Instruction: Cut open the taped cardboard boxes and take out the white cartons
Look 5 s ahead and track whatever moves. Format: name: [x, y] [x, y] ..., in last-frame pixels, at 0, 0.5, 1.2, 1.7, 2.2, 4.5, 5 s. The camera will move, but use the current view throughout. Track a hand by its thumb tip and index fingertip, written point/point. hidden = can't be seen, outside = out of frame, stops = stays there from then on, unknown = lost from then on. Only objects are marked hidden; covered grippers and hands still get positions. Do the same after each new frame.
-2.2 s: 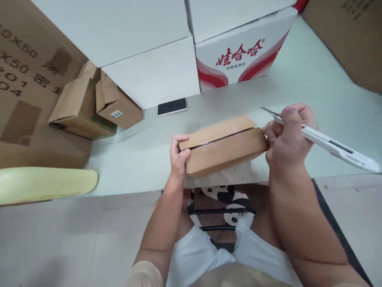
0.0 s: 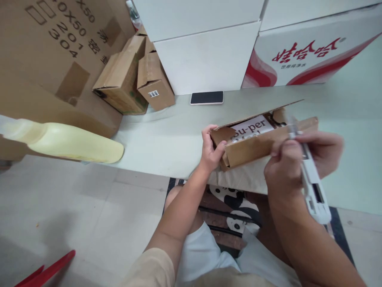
small brown cardboard box: [260, 138] [263, 138] [264, 142] [251, 141] [248, 137] [287, 108] [287, 113]
white utility knife: [309, 174] [309, 159] [310, 155] [311, 151] stops
white Su-per Meal carton: [251, 129] [252, 128] [258, 132] [251, 135] [252, 134] [201, 182] [213, 220]
left hand: [225, 143]/[216, 128] [225, 140]/[217, 125] [222, 135]/[209, 125] [209, 135]/[219, 140] [200, 129]/[197, 128] [206, 172]/[217, 167] [219, 179]/[230, 178]
right hand: [286, 140]/[295, 140] [305, 155]/[315, 148] [332, 143]/[316, 149] [327, 144]/[288, 159] [321, 152]/[280, 150] [280, 143]/[337, 110] [242, 187]/[226, 149]

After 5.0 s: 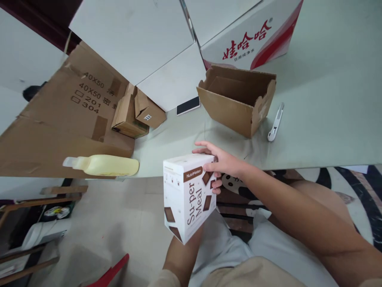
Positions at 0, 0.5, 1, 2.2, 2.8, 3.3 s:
white Su-per Meal carton: [189, 196] [192, 167] [173, 137] outside [345, 36] [304, 17]
right hand: [199, 167]/[193, 143] [192, 149]/[198, 137] [176, 136]/[183, 119] outside [309, 68]/[346, 40] [298, 46]/[313, 17]

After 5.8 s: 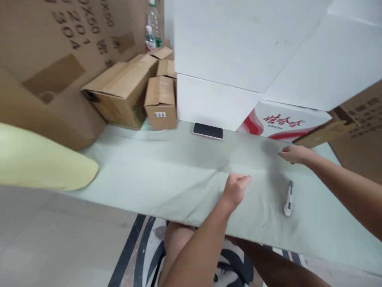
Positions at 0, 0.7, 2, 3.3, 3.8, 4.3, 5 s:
white utility knife: [288, 199] [288, 199] [288, 199] [294, 189] [337, 205] outside [334, 225]
long taped cardboard box: [119, 92] [119, 92] [145, 147] [274, 195] [273, 198] stops
left hand: [251, 177]/[238, 187] [204, 174]/[191, 185] [91, 213]/[85, 216] [245, 194]/[231, 175] [246, 194]/[239, 182] [251, 199]/[237, 182] [250, 199]/[236, 185]

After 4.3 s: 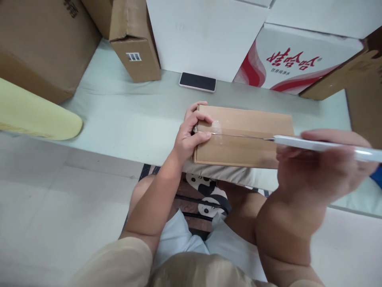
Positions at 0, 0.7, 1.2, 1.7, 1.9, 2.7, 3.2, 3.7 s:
white utility knife: [328, 147] [282, 144] [290, 143] [283, 147] [285, 145] [301, 146] [287, 146] [288, 147]
right hand: [309, 136]/[274, 137] [245, 140]/[240, 137] [257, 134]/[252, 135] [245, 141]/[241, 138] [249, 138]/[242, 138] [262, 137]/[256, 138] [247, 142]/[242, 138] [248, 140]/[243, 138]

